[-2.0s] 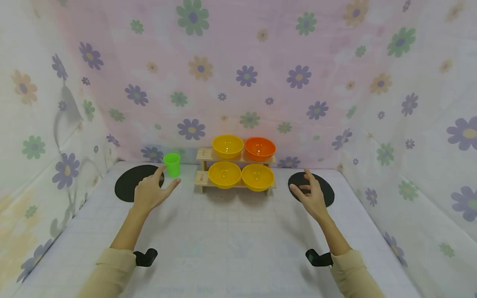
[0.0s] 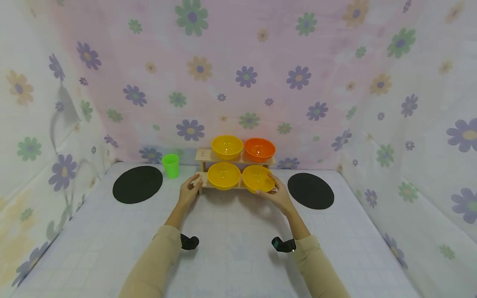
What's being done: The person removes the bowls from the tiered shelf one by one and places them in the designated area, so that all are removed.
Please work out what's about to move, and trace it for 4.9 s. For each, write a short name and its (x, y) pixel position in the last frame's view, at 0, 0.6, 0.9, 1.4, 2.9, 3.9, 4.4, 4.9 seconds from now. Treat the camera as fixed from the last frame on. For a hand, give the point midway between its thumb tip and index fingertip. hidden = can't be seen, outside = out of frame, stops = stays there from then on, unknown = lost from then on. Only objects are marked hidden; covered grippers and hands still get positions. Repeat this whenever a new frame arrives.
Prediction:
yellow plastic bowl: (258, 179) (258, 188) (254, 197) (239, 211) (220, 213) stops
right hand: (268, 182) (268, 193) (263, 201) (249, 213) (231, 217) (241, 179) (234, 178) (234, 177)

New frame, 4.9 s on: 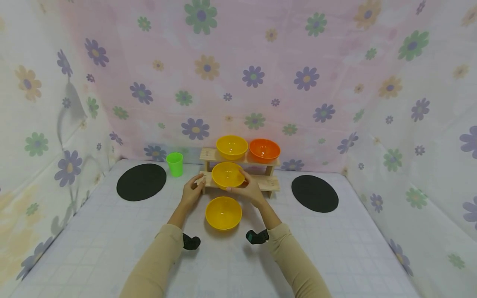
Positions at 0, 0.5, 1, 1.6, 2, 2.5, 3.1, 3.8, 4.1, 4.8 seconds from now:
yellow plastic bowl: (228, 175) (230, 176) (233, 178) (240, 183) (246, 187) (252, 192) (258, 201) (260, 210) stops
right hand: (238, 178) (239, 178) (242, 181) (252, 187) (257, 190) (263, 196) (268, 205) (271, 214) stops

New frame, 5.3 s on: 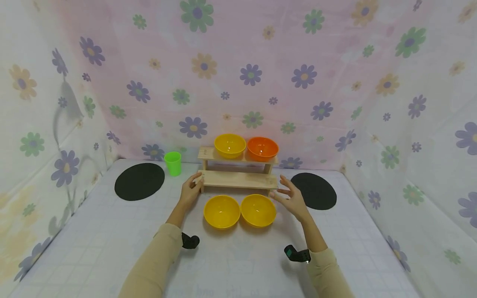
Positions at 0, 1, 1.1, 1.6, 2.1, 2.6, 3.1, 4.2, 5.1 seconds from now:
orange plastic bowl: (262, 148) (262, 148) (262, 148) (263, 148) (264, 148) (266, 150) (270, 155) (277, 173) (284, 190)
right hand: (281, 185) (278, 149) (277, 149) (272, 151) (272, 151) (276, 152) (280, 159) (288, 176) (295, 194)

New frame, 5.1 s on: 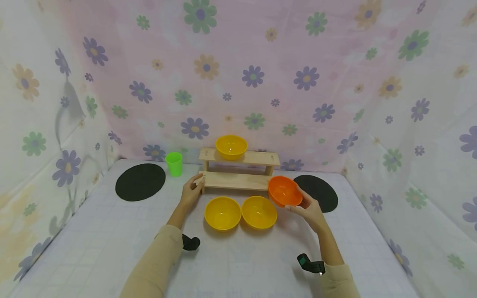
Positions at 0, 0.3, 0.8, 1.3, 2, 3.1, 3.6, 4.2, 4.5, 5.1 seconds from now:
orange plastic bowl: (285, 192) (287, 196) (290, 201) (293, 206) (294, 212) stops
right hand: (297, 196) (299, 200) (302, 204) (304, 210) (305, 216) (307, 192) (286, 176) (260, 160) (252, 156) (242, 153)

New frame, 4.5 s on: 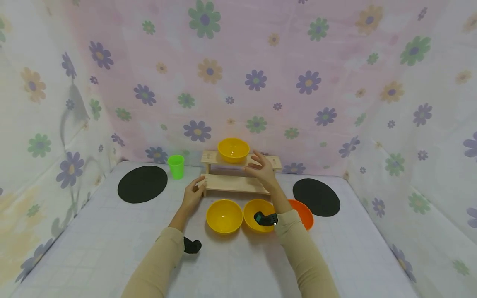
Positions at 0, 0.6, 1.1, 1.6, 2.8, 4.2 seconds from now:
yellow plastic bowl: (233, 150) (234, 150) (234, 152) (235, 154) (244, 173) (275, 190)
right hand: (254, 159) (244, 155) (243, 156) (245, 158) (255, 177) (286, 196)

